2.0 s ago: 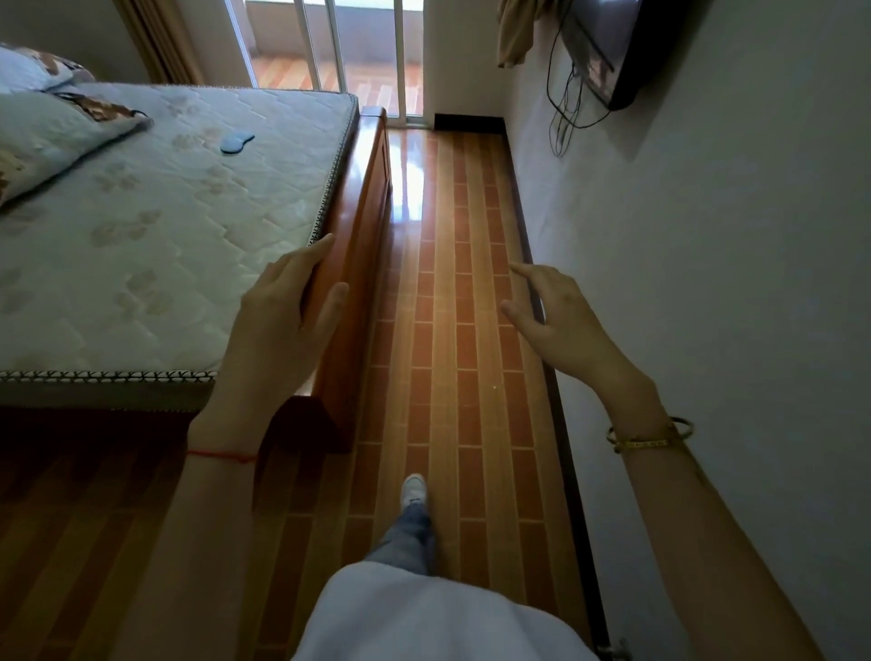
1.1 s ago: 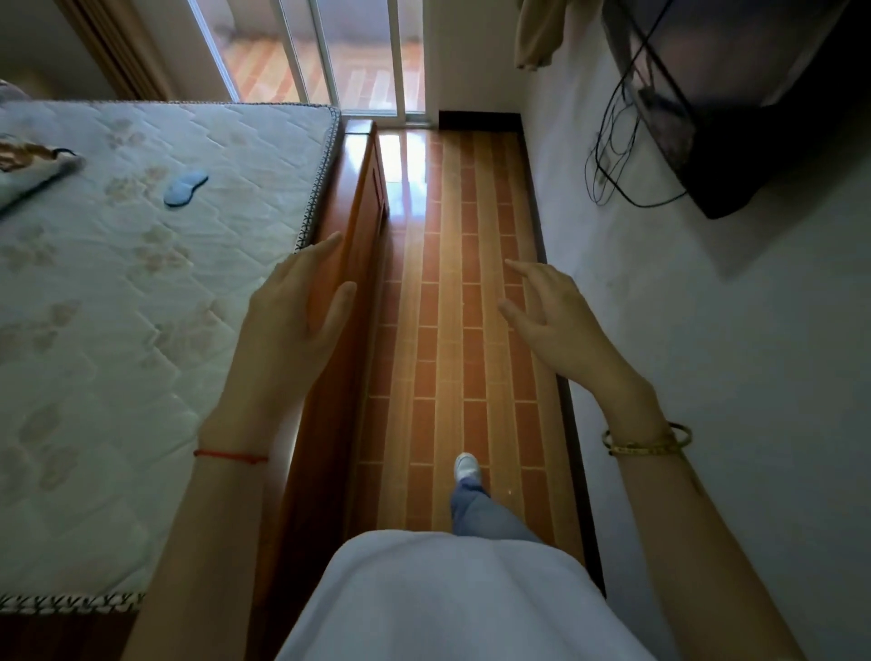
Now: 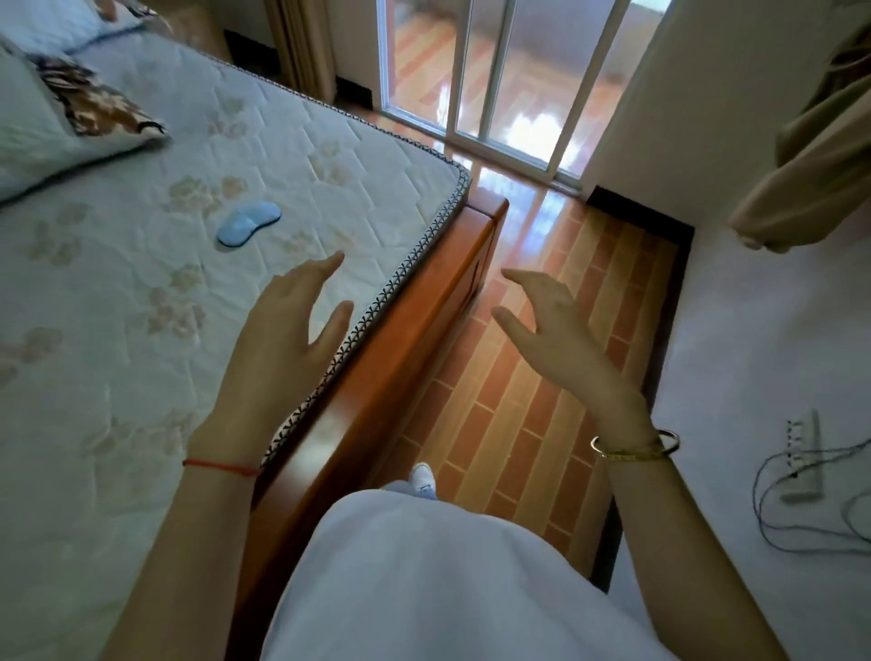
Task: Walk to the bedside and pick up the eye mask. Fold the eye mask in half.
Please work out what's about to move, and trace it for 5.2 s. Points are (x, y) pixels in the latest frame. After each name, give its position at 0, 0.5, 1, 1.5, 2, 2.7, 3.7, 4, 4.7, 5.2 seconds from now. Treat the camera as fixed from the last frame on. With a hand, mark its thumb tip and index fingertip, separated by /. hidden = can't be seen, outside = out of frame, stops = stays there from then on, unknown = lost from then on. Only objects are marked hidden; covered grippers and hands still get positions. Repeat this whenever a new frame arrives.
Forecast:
light blue eye mask: (248, 222) (248, 222) (248, 222) (248, 222) (248, 222) (248, 222) (282, 262) (297, 272) (286, 253) (284, 279)
left hand: (348, 304)/(340, 256) (305, 201)/(287, 168) (289, 152)/(256, 136) (255, 149)/(221, 137) (204, 155)/(178, 146) (217, 220)/(204, 222) (261, 278)/(248, 279) (281, 291)/(266, 290) (308, 257)/(279, 252) (286, 288)/(281, 284)
right hand: (496, 305)/(503, 269) (419, 189)/(418, 165) (364, 133)/(350, 116) (324, 129)/(309, 117) (278, 123)/(271, 113) (259, 183)/(261, 179) (303, 237)/(298, 234) (320, 248)/(320, 240) (295, 232)/(295, 239) (305, 250)/(297, 255)

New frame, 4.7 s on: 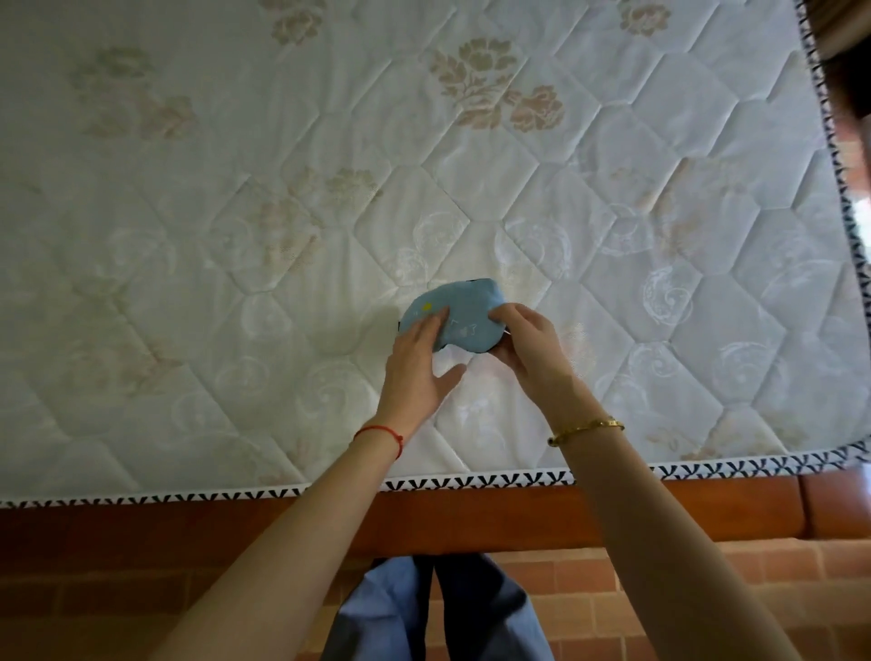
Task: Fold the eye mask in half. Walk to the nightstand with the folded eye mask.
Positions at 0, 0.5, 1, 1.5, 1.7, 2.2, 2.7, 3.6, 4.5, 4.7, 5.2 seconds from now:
light blue eye mask: (456, 313) (417, 339) (421, 335) (440, 338) (439, 340) (440, 341) (441, 341) (444, 341) (500, 463) (539, 580) outside
left hand: (466, 362)/(444, 308) (397, 361)/(401, 345) (398, 370)/(398, 348) (421, 375)/(432, 335) (421, 355)/(424, 312) (428, 358)/(413, 306) (415, 370)/(414, 338) (417, 360)/(409, 342) (435, 517)/(427, 418) (458, 659)/(444, 509) outside
right hand: (490, 316)/(481, 317) (476, 348)/(463, 334) (421, 362)/(416, 342) (456, 347)/(462, 312) (453, 356)/(453, 314) (465, 358)/(469, 313) (458, 368)/(461, 340) (474, 346)/(475, 337) (565, 483)/(562, 440) (622, 609)/(611, 530) outside

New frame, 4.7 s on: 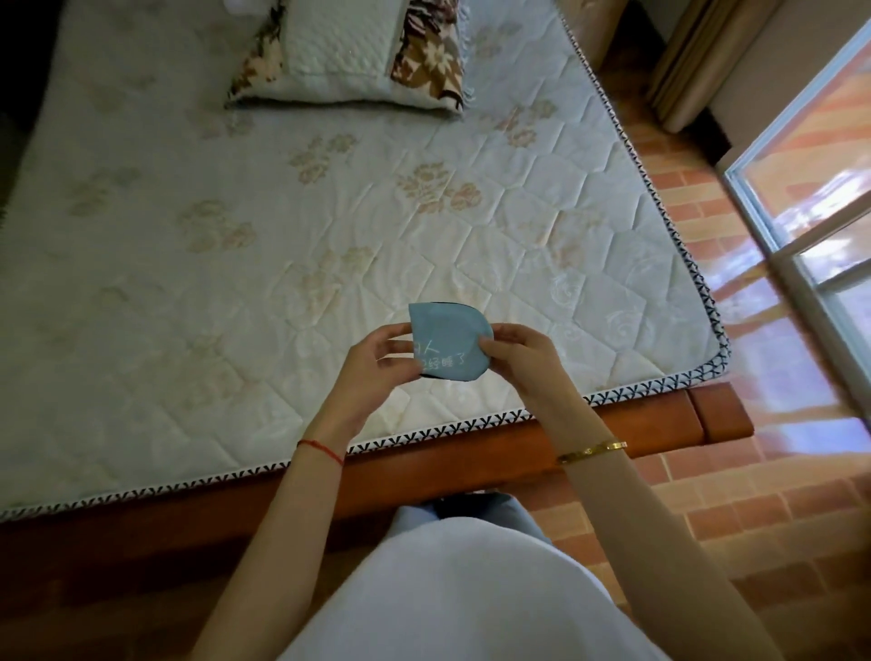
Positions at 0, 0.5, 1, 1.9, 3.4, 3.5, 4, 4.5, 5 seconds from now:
light blue eye mask: (450, 341) (503, 380) (649, 456) outside outside outside outside outside outside
left hand: (426, 364)/(417, 328) (470, 403)/(469, 356) (613, 473)/(623, 422) outside outside outside outside outside outside
right hand: (481, 348)/(482, 336) (539, 391)/(542, 376) (679, 478)/(684, 465) outside outside outside outside outside outside

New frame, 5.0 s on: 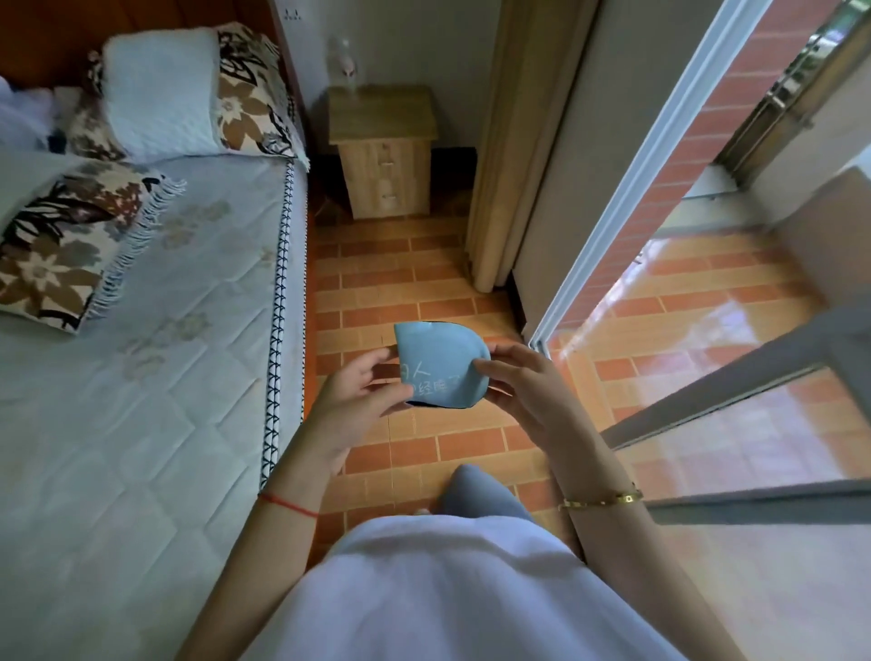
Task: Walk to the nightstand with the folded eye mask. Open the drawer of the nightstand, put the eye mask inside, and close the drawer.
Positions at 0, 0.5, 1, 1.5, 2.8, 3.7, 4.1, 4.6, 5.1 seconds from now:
light blue eye mask: (441, 364) (445, 187) (425, 104) (382, 29) (388, 39) (393, 158) (396, 162) stops
left hand: (414, 385)/(390, 342) (428, 198)/(405, 180) (411, 107)/(397, 91) (369, 24)/(364, 15) (378, 39)/(377, 31) (385, 162)/(382, 153) (383, 157)/(385, 157) (383, 160)/(388, 168) (379, 172)/(384, 171)
right hand: (474, 364)/(478, 353) (470, 176)/(470, 169) (445, 93)/(442, 98) (398, 23)/(397, 22) (399, 35)/(397, 31) (401, 155)/(398, 157) stops

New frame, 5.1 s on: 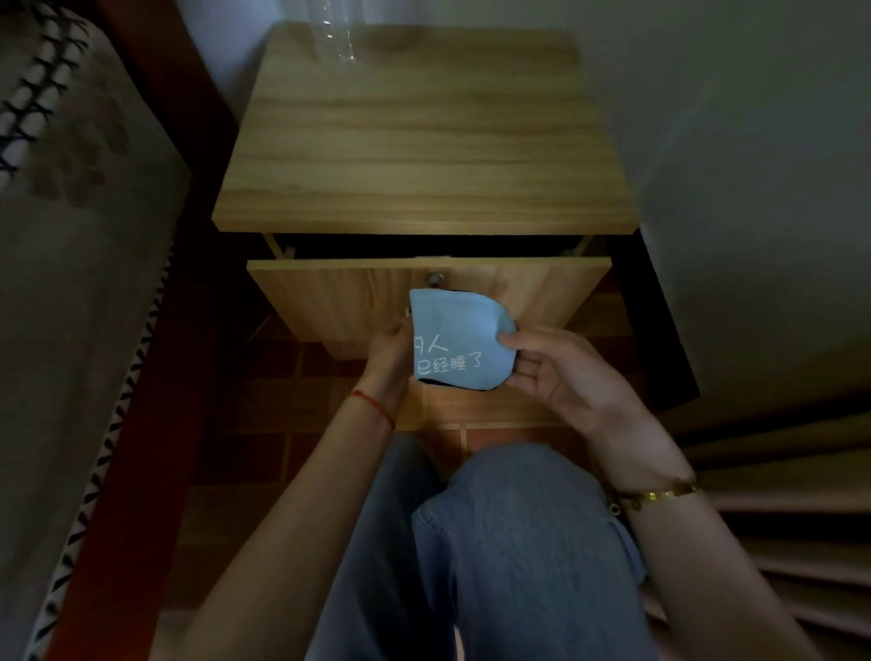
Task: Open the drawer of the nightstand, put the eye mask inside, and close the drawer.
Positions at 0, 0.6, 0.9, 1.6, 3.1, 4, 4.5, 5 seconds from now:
light blue eye mask: (461, 338) (468, 356) (467, 355) (441, 296) (434, 310) (434, 310) (434, 310) hidden
wooden drawer with lock and metal handle: (433, 303) (428, 377) (432, 377) (432, 377) (432, 377) (434, 377) (435, 329) (433, 278)
left hand: (405, 326)/(422, 332) (424, 394)/(431, 393) (412, 389)/(433, 401) (418, 304)/(403, 286) (397, 330)/(402, 330) (399, 367)/(403, 384) (394, 320)/(400, 323) (400, 290)/(404, 272)
right hand: (498, 338)/(484, 327) (508, 359)/(490, 344) (507, 355)/(491, 342) (465, 293)/(474, 286) (470, 304)/(464, 306) (488, 366)/(486, 387) (490, 314)/(477, 321) (485, 271)/(476, 273)

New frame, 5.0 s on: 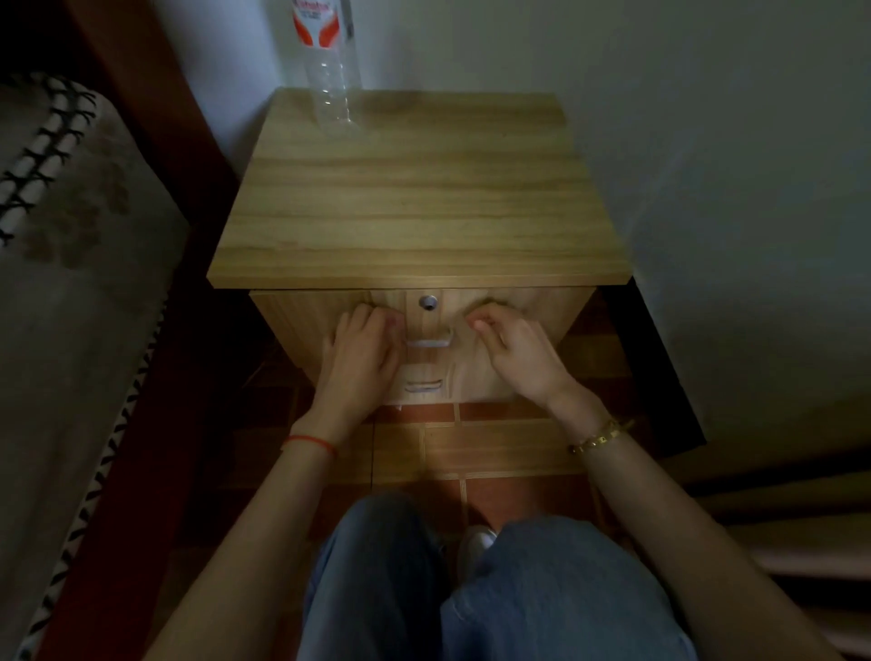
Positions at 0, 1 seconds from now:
left hand: (395, 343)/(399, 324) (381, 357)/(386, 324)
right hand: (480, 323)/(471, 323) (477, 341)/(482, 313)

